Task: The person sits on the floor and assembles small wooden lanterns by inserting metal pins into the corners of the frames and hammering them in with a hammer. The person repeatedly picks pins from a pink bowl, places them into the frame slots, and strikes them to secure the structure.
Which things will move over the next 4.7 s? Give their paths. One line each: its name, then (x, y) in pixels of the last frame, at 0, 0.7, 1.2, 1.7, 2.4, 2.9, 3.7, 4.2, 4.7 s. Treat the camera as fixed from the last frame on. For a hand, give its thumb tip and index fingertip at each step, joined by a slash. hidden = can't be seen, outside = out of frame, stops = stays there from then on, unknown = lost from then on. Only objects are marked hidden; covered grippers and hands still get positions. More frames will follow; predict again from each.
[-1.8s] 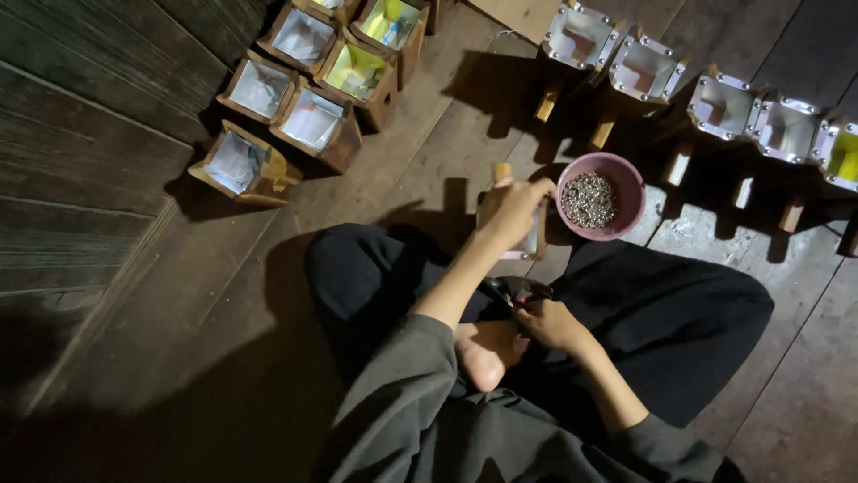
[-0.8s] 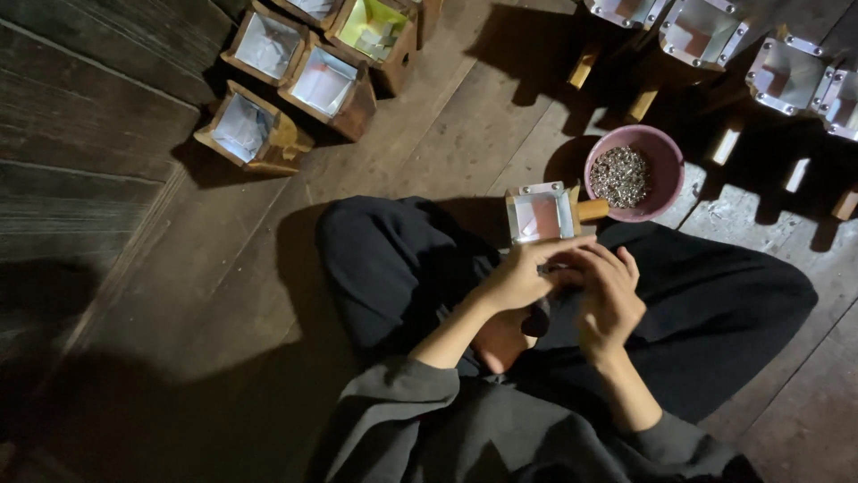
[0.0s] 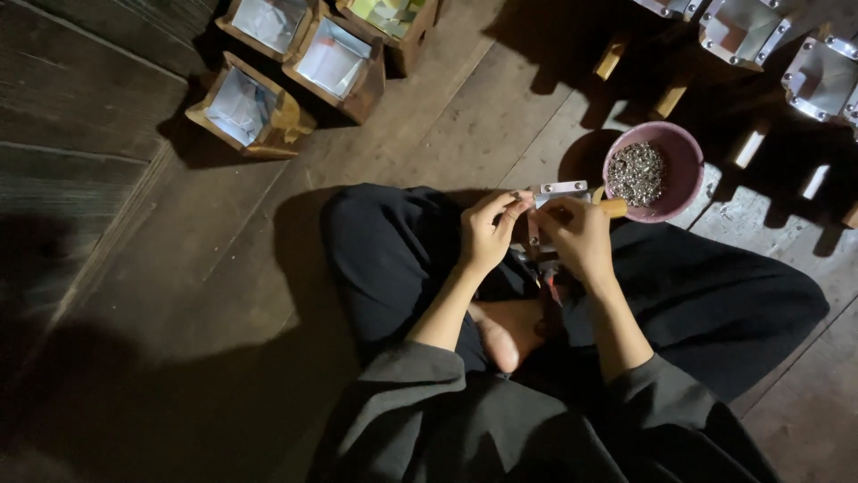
claw hammer with red and black handle: (550, 293) (549, 292) (562, 295) (658, 287) (598, 249) (589, 314) (549, 300) stops
left hand: (528, 199)/(530, 191) (531, 198)/(537, 195) (529, 198)/(537, 204) (530, 201)/(542, 204) (531, 204)/(544, 205) (536, 210)/(547, 202) (547, 209)/(547, 190) (550, 203)/(541, 202) (542, 216)/(552, 210)
right hand: (536, 216)/(537, 212) (549, 295)/(564, 298) (547, 307)/(556, 299) (628, 335)/(657, 280) (584, 286)/(597, 251) (585, 339)/(588, 345) (658, 225)/(671, 234) (633, 188)/(638, 179) (642, 185)/(649, 186)

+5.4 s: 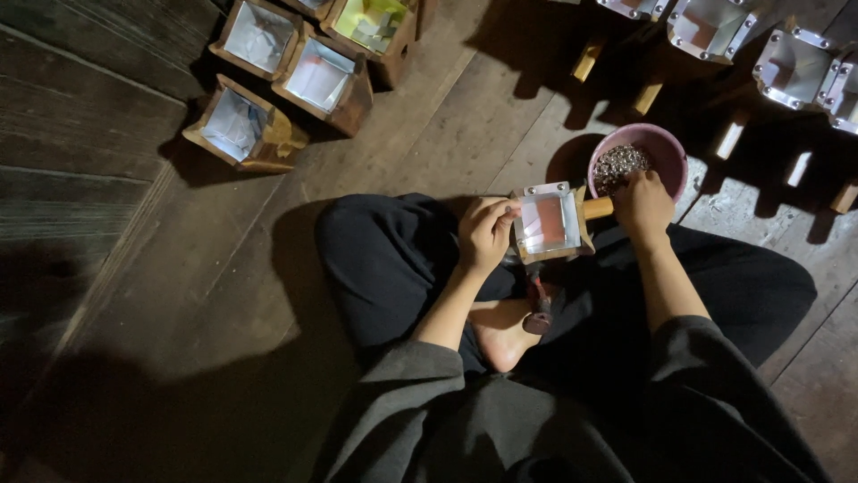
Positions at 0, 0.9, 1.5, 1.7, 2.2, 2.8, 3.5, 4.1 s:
claw hammer with red and black handle: (538, 298) (538, 298) (538, 298) (538, 298) (538, 298) (535, 300) (581, 308) (571, 246)
left hand: (516, 209)/(519, 202) (516, 220)/(494, 203) stops
right hand: (625, 190)/(632, 185) (605, 184)/(611, 181) (509, 204)/(519, 213) (510, 204)/(519, 212) (509, 208)/(519, 216) (508, 286)/(534, 298) (587, 351)/(577, 312) (565, 278)/(575, 257)

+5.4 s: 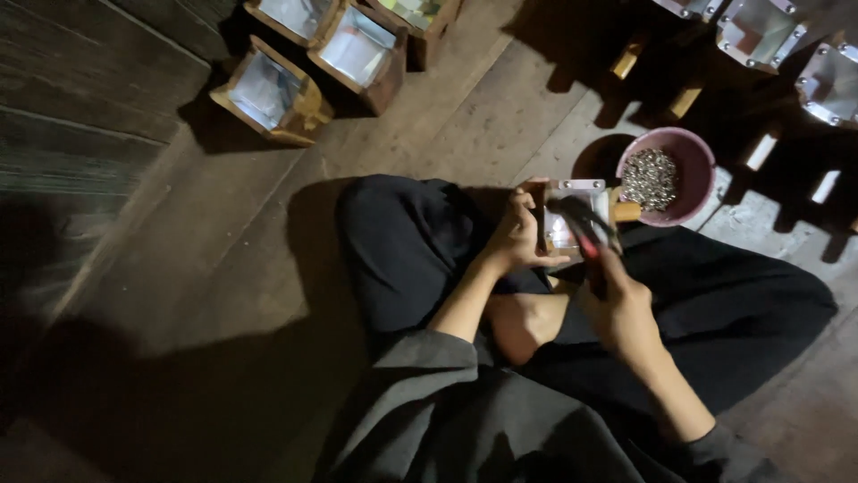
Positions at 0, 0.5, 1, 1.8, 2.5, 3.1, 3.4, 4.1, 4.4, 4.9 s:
wooden lantern with handle: (576, 220) (584, 224) (577, 201) (560, 203) (573, 203) (582, 205) (577, 199) (569, 200) (570, 196) (573, 192)
claw hammer with red and black handle: (589, 248) (603, 312) (563, 290) (563, 303) stops
thin metal strip: hidden hidden hidden hidden (600, 223) (581, 240) (574, 238) (581, 232) (584, 228) (586, 225)
left hand: (574, 264)/(536, 208) (572, 260)/(542, 207) (571, 260)/(527, 201) (525, 200)/(503, 200) (538, 210)/(510, 208) (576, 247)/(557, 244) (570, 243)/(558, 235) (566, 233)/(562, 230) (573, 227)/(566, 227) (586, 226)/(569, 230)
right hand: (585, 286)/(590, 254) (613, 358)/(608, 314) (557, 294)/(560, 283) (571, 200)/(573, 190) (617, 234)/(622, 232) (596, 230)/(593, 236) (586, 238)/(588, 235) (575, 235)/(589, 234) (582, 235)/(598, 226) (582, 230)/(598, 217)

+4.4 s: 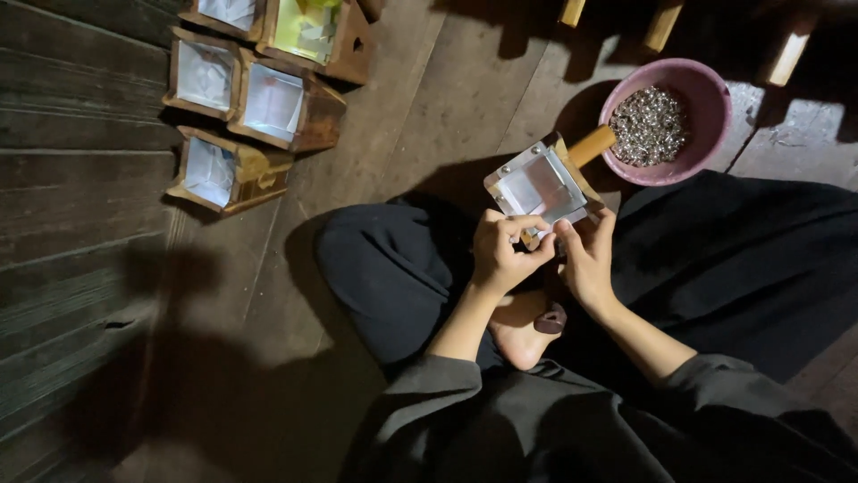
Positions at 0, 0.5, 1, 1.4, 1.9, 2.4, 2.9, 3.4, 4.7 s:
wooden lantern with handle: (540, 188) (541, 184) (541, 185) (532, 191) (525, 199) stops
claw hammer with red and black handle: (551, 306) (551, 306) (551, 306) (551, 306) (551, 306) (551, 306) (551, 306) (551, 306) (627, 233)
thin metal strip: (563, 220) (564, 217) (566, 219) (566, 208) (564, 202) (567, 214) (566, 214) (568, 216) hidden
left hand: (542, 229)/(530, 234) (555, 227)/(533, 238) (559, 232)/(536, 240) (564, 241)/(543, 237) (586, 256)/(541, 255) (563, 195)/(582, 184) (578, 190)/(580, 186) (576, 192)/(578, 186) (585, 189)/(593, 190)
right hand: (569, 222)/(589, 205) (567, 217)/(586, 195) (567, 210)/(593, 179) (571, 199)/(569, 161) (566, 208)/(560, 160) (563, 211)/(558, 162) (567, 215)/(557, 162) (564, 213)/(558, 164) (612, 265)/(625, 233)

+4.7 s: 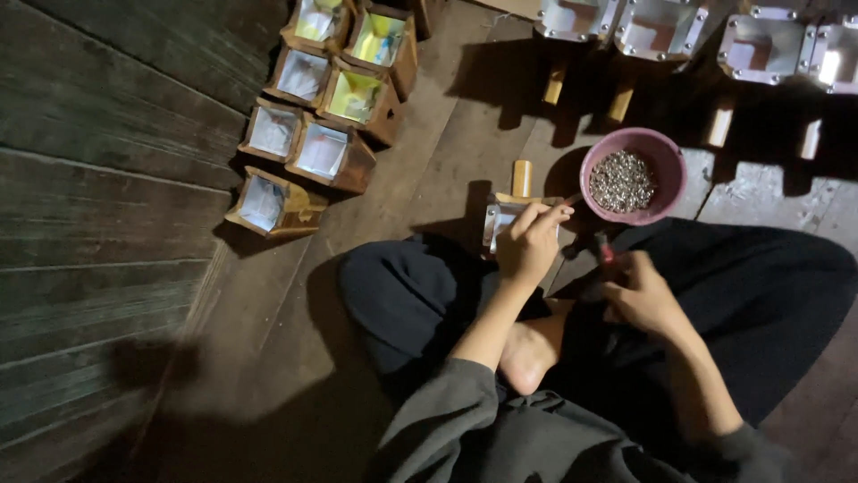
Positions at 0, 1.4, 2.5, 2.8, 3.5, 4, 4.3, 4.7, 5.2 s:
claw hammer with red and black handle: (606, 255) (602, 291) (564, 288) stops
left hand: (565, 212)/(571, 212) (567, 215)/(568, 213) (530, 238)/(561, 201) (560, 228)/(564, 203) (557, 226)/(559, 199) stops
right hand: (598, 288)/(608, 262) (591, 317)/(602, 277) (558, 214)/(563, 212) (665, 144)/(685, 140) (639, 210)/(645, 208) (560, 215)/(559, 214) (561, 208)/(561, 215) (553, 213)/(560, 214) (633, 222)/(609, 254)

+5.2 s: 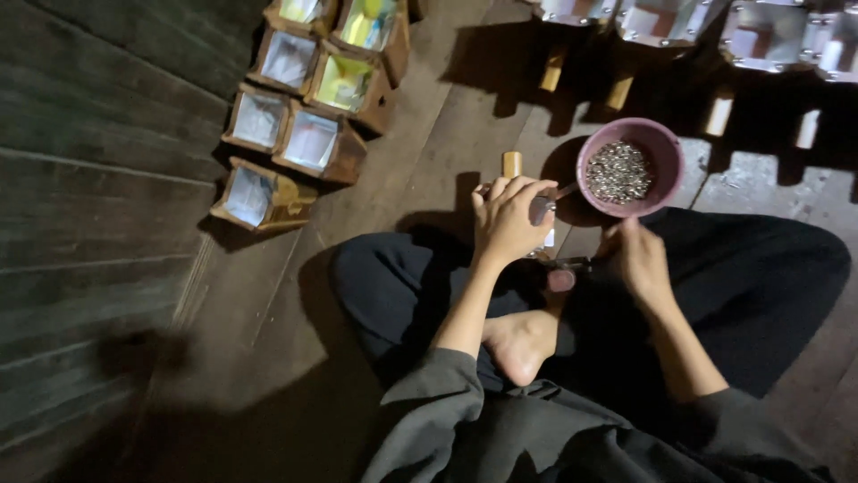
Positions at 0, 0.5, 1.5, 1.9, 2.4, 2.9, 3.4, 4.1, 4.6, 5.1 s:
claw hammer with red and black handle: (562, 275) (567, 307) (591, 235) (634, 248) (578, 279) (566, 282) (569, 294) (569, 300) (575, 307) (575, 307)
left hand: (549, 216)/(553, 186) (555, 222)/(555, 189) (552, 228)/(555, 184) (551, 232)/(556, 187) (550, 224)/(560, 185) (517, 207)/(491, 165) (486, 194)/(497, 160) (539, 199)/(560, 201) (538, 208)/(537, 207) (480, 214)/(441, 195)
right hand: (630, 210)/(605, 243) (535, 298)/(563, 297) (588, 278)/(596, 232) (607, 270)/(630, 238) (575, 305)/(570, 277) (551, 279)/(562, 265) (553, 277)/(550, 270) (547, 273)/(553, 270) (540, 282)/(547, 264) (527, 291)/(530, 246)

